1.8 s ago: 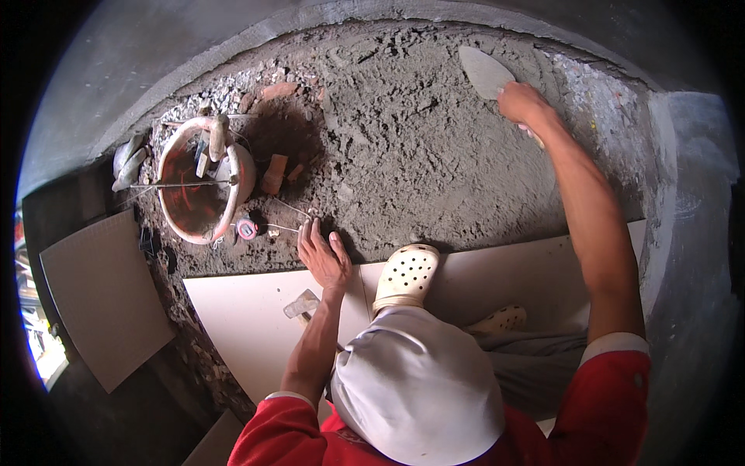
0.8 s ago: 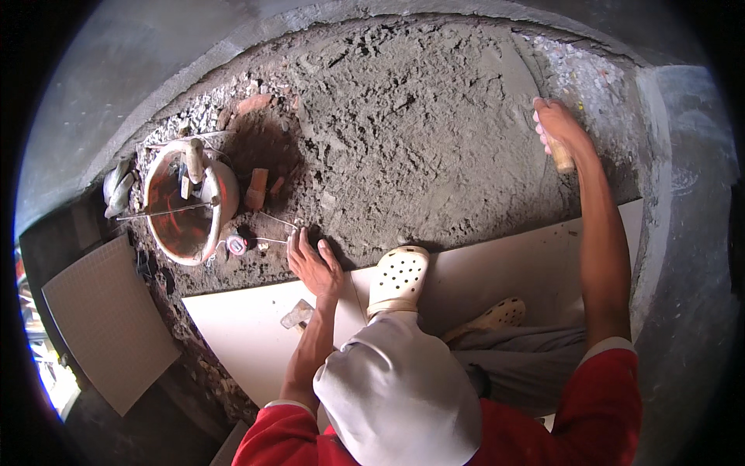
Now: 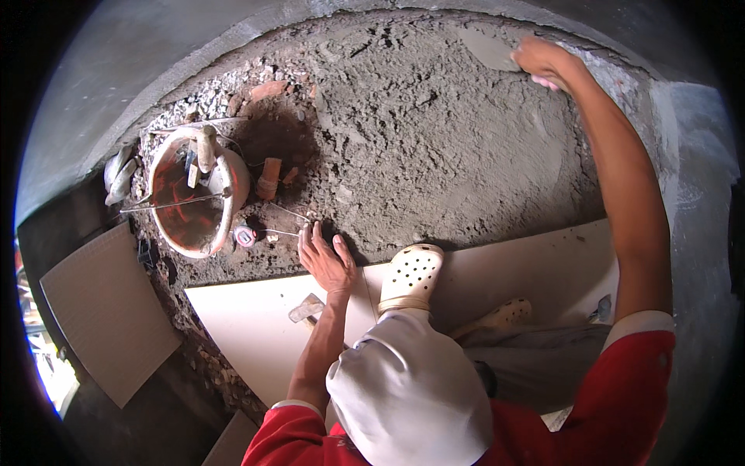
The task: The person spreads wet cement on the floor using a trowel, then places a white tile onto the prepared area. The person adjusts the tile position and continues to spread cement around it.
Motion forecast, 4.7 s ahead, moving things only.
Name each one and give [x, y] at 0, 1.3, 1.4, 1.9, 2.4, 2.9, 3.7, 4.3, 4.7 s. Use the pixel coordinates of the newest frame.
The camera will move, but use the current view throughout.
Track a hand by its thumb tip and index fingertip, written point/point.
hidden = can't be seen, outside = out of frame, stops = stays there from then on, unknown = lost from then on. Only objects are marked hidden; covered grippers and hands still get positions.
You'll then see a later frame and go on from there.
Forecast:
pointed steel trowel with wooden handle: [503, 56] [594, 395] [569, 419] [521, 398] [525, 398] [569, 399] [555, 130] [456, 152] [538, 120]
left hand: [338, 238]/[317, 224] [350, 205]/[336, 180] [361, 198]/[350, 170] [430, 185]/[426, 144] [480, 180]/[485, 137] [456, 199]/[454, 175] [405, 196]/[395, 176] [381, 180]/[371, 161] [378, 176]/[369, 156]
right hand: [513, 54]/[531, 69] [575, 416]/[569, 416] [549, 432]/[547, 432] [511, 408]/[501, 412] [520, 401]/[507, 405] [551, 427]/[542, 424] [555, 179]/[560, 169] [466, 174]/[470, 186] [545, 137]/[547, 139]

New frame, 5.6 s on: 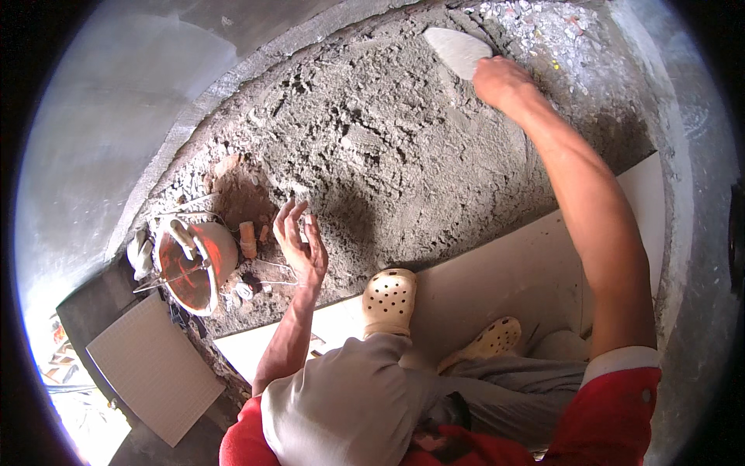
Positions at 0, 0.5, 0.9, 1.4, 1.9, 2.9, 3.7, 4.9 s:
pointed steel trowel with wooden handle: [469, 61] [524, 73] [501, 100] [526, 76] [551, 59] [528, 85] [500, 44] [413, 197]
left hand: [308, 216]/[304, 204] [311, 215]/[301, 197] [322, 207]/[319, 194] [315, 213]/[310, 199] [308, 211]/[302, 196] [336, 208]/[333, 197] [327, 202]/[324, 184] [283, 262]/[277, 253]
right hand: [483, 77]/[486, 80] [528, 81]/[536, 91] [518, 119]/[522, 124] [529, 74]/[526, 87] [541, 59]/[546, 62] [538, 92]/[527, 104] [508, 48]/[516, 61] [429, 210]/[438, 218]

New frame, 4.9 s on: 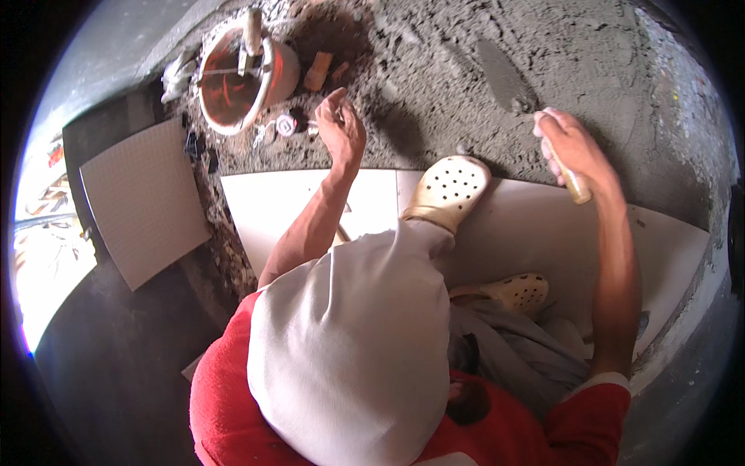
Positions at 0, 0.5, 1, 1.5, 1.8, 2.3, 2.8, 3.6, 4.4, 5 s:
pointed steel trowel with wooden handle: [524, 100] [463, 117] [485, 73] [545, 6] [516, 24] [616, 45] [642, 125] [686, 334] [546, 403] [546, 403]
left hand: [346, 104]/[343, 94] [344, 114]/[343, 105] [338, 118]/[336, 110] [344, 108]/[342, 100] [366, 84]/[362, 75] [368, 80]/[363, 71] [368, 77]/[365, 70] [383, 47]/[385, 41] outside/[285, 386] outside
right hand: [536, 119]/[536, 134] [481, 131]/[491, 135] [515, 91]/[520, 80] [559, 21]/[567, 28] [553, 47]/[552, 37] [625, 64]/[627, 71] [652, 138]/[648, 152] [644, 351]/[665, 350] [523, 414]/[520, 411] [291, 402]/[282, 393]

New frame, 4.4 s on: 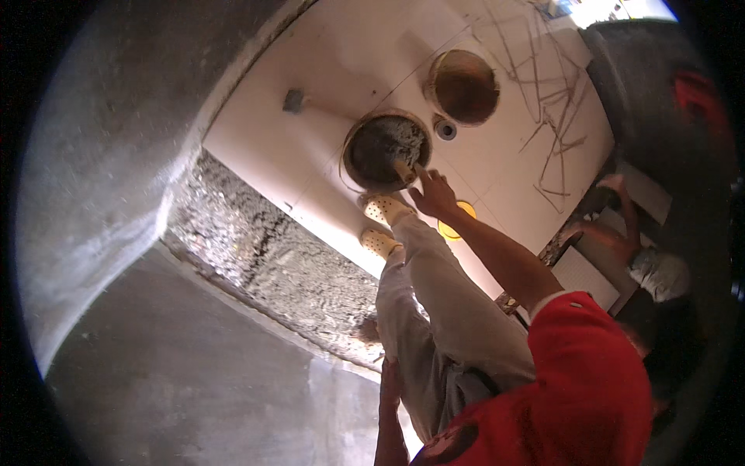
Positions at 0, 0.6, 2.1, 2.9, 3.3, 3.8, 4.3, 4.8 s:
left hand: [392, 358]/[396, 352] [403, 310]/[403, 311] unknown
right hand: [412, 190]/[419, 171] [533, 272]/[533, 276] [622, 74]/[616, 75] [642, 5]/[638, 6] outside/[631, 0] [641, 12]/[636, 11] [643, 22]/[637, 20] [686, 87]/[681, 88]

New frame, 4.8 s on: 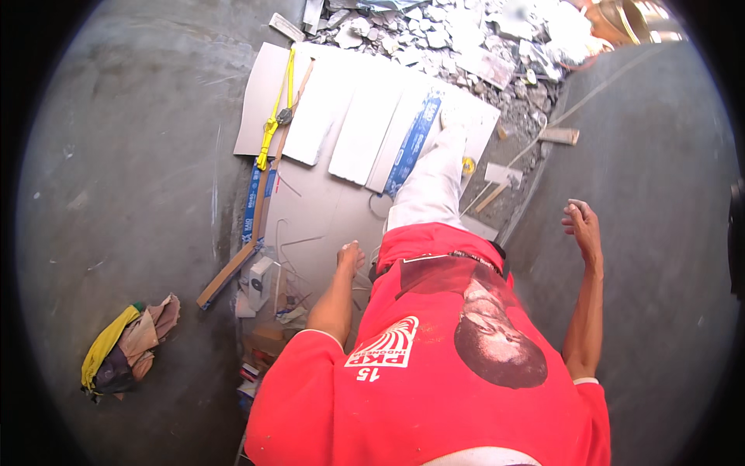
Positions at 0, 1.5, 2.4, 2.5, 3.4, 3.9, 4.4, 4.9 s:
long narrow white tile strip: [393, 140] [393, 140] [403, 128] [401, 126] [393, 113] [361, 115] [218, 261] [331, 340]
left hand: [355, 240]/[356, 243] [458, 82]/[461, 88] [445, 87]/[450, 90] [436, 90]/[441, 95] [434, 77]/[428, 62] [430, 142]/[415, 100] [401, 280]/[389, 270] [357, 391]/[349, 384]
right hand: [572, 206]/[568, 203] [437, 81]/[424, 82] [439, 89]/[419, 88] [435, 90]/[420, 88] [400, 67]/[410, 81] [331, 124]/[340, 133] [238, 320]/[232, 308] [316, 337]/[308, 333]

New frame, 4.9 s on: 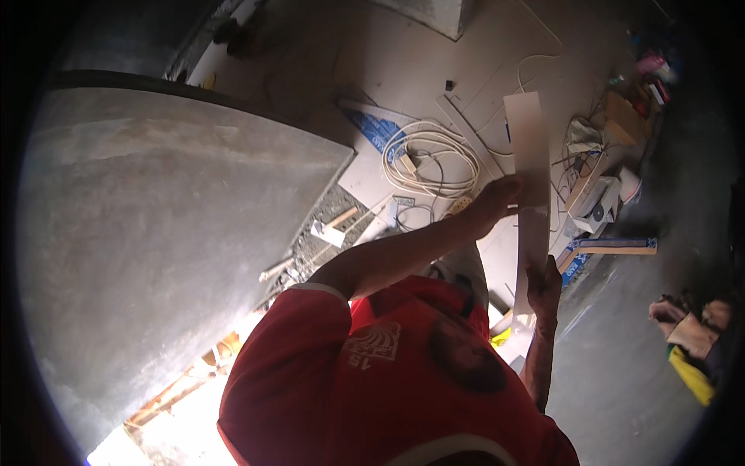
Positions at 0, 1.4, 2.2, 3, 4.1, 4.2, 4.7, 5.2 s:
long narrow white tile strip: [533, 200] [534, 116] [425, 50] [231, 14] [217, 6] [221, 0] [245, 0] outside
left hand: [520, 182]/[529, 180] [136, 115]/[104, 154] [238, 24]/[238, 30] [200, 16]/[209, 23] [180, 16]/[186, 19] [180, 22]/[185, 25] [198, 35]/[201, 37] [249, 23]/[250, 18]
right hand: [527, 265]/[535, 263] [541, 121]/[546, 121] [409, 42]/[419, 40] [218, 9]/[223, 7] [198, 5]/[206, 1] [200, 2]/outside [223, 5]/[229, 2] [241, 4]/[248, 3]

